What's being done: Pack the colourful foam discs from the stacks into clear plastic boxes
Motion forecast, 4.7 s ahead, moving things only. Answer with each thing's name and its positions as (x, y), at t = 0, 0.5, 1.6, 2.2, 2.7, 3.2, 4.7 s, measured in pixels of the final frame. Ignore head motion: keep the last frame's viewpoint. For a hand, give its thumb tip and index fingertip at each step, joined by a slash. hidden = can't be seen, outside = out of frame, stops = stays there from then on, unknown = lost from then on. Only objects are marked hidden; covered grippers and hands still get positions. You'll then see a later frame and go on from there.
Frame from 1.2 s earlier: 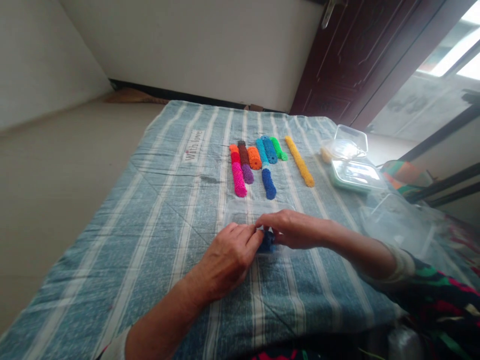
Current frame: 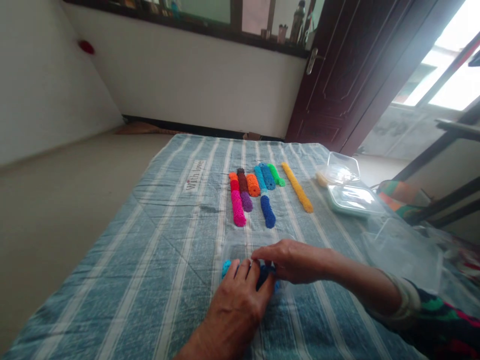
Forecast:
bunch of orange foam discs: (254, 190) (254, 190) (254, 190) (254, 190) (253, 189) (253, 189) (242, 259)
left hand: (261, 284)/(273, 271) (260, 285)/(271, 277) (259, 284)/(269, 276) (263, 287)/(270, 277) (268, 288)/(270, 281) stops
right hand: (274, 273)/(260, 272) (278, 252)/(268, 243) (301, 246)/(297, 244) (270, 195)/(266, 191) (254, 194)/(253, 187) (255, 195)/(252, 185) (243, 253)/(247, 260)

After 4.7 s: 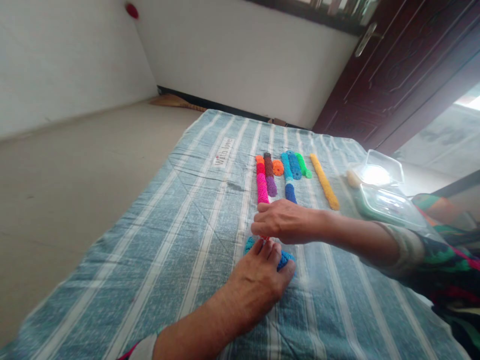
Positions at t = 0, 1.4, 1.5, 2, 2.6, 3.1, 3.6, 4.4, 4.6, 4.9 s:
bunch of orange foam discs: (264, 236) (255, 228) stops
bunch of orange foam discs: (278, 169) (278, 169) (278, 169) (278, 169) (274, 167) (274, 166) (275, 165) (283, 178) (283, 223) (271, 235)
left hand: (285, 269)/(288, 264) (280, 268)/(284, 266) (280, 268)/(283, 266) (281, 267)/(282, 261) (279, 259)/(286, 258) (280, 262)/(285, 258) (280, 263)/(284, 259) (281, 268)/(286, 262) stops
right hand: (265, 231)/(269, 238) (279, 184)/(276, 181) (281, 179)/(278, 176) (276, 175)/(275, 165) (275, 175)/(273, 163) (276, 172)/(273, 163) (276, 170)/(276, 167) (282, 185)/(283, 179) (285, 225)/(282, 222) (274, 228)/(271, 235)

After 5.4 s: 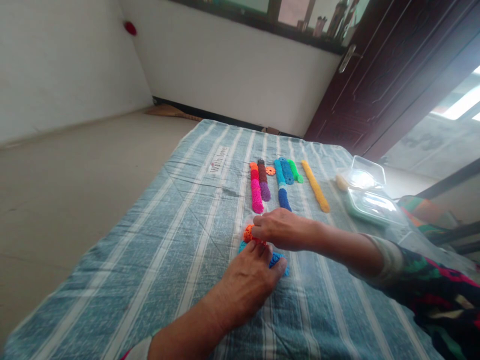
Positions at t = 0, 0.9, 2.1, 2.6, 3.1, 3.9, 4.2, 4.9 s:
bunch of orange foam discs: (260, 240) (259, 236) (259, 230) stops
bunch of orange foam discs: (270, 171) (270, 171) (270, 171) (270, 171) (269, 167) (272, 234) (267, 238) (267, 237)
right hand: (261, 237)/(257, 239) (263, 235)/(257, 238) (279, 186)/(276, 185) (268, 176)/(268, 168) (269, 175)/(268, 169) (275, 233)/(279, 238) (269, 236)/(272, 240) (269, 233)/(271, 236)

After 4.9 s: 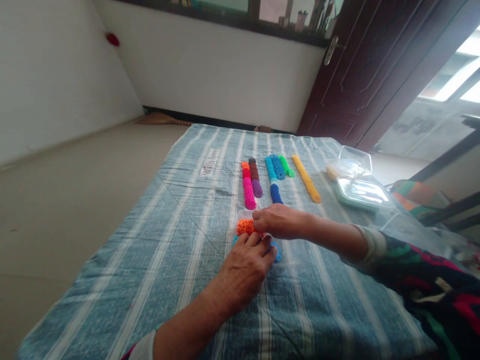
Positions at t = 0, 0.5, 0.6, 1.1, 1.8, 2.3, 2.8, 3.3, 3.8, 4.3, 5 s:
bunch of blue foam discs: (281, 174) (281, 174) (281, 174) (281, 174) (281, 174) (281, 174) (281, 174) (281, 174) (277, 173) (280, 173) (272, 229)
left hand: (269, 258)/(276, 251) (264, 257)/(272, 251) (262, 257)/(272, 249) (257, 256)/(272, 247) (261, 257)/(274, 247) (260, 257)/(272, 247) (257, 258)/(271, 246) (263, 255)/(268, 248) stops
right hand: (262, 228)/(264, 231) (257, 231)/(256, 233) (256, 231)/(255, 233) (285, 203)/(283, 208) (281, 208)/(282, 213) (280, 209)/(281, 215) (282, 203)/(282, 211) (275, 177)/(274, 167) (275, 178)/(275, 169) (280, 178)/(280, 173) (270, 226)/(270, 229)

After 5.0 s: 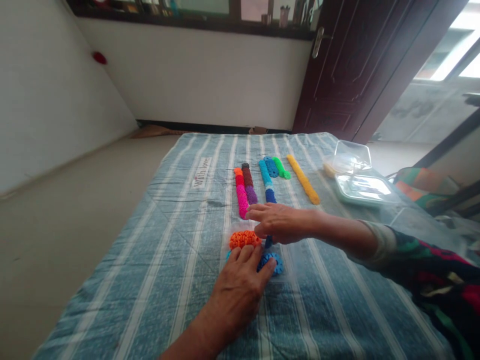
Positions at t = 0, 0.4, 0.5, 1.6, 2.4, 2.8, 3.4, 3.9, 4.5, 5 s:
bunch of blue foam discs: (269, 241) (265, 243) (264, 243) (260, 238) stops
bunch of blue foam discs: (273, 171) (273, 171) (273, 171) (273, 171) (273, 171) (273, 171) (269, 168) (269, 167) (270, 171) (264, 243)
right hand: (267, 237)/(267, 241) (261, 235)/(260, 239) (261, 236)/(259, 239) (265, 232)/(264, 235) (267, 216)/(269, 216) (272, 175)/(271, 169) (270, 176)/(270, 168) (273, 175)/(271, 168) (274, 177)/(274, 170) (268, 240)/(269, 244)

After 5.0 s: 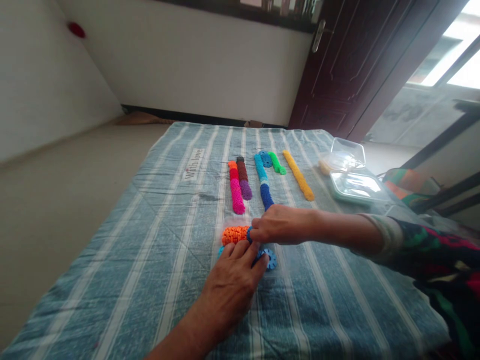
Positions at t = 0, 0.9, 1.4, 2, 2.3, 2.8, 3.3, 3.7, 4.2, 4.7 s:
bunch of blue foam discs: (259, 239) (260, 242) (263, 241) (264, 240) (264, 239) (264, 239) (264, 239) (263, 237) (269, 240) (269, 240)
right hand: (261, 236)/(262, 240) (261, 239)/(259, 241) (269, 239)/(261, 241) (267, 238)/(263, 238) (267, 239)/(264, 238) (267, 238)/(265, 238) (268, 238)/(266, 239) (267, 239)/(267, 239) (273, 175)/(270, 172) (267, 166)/(266, 157)

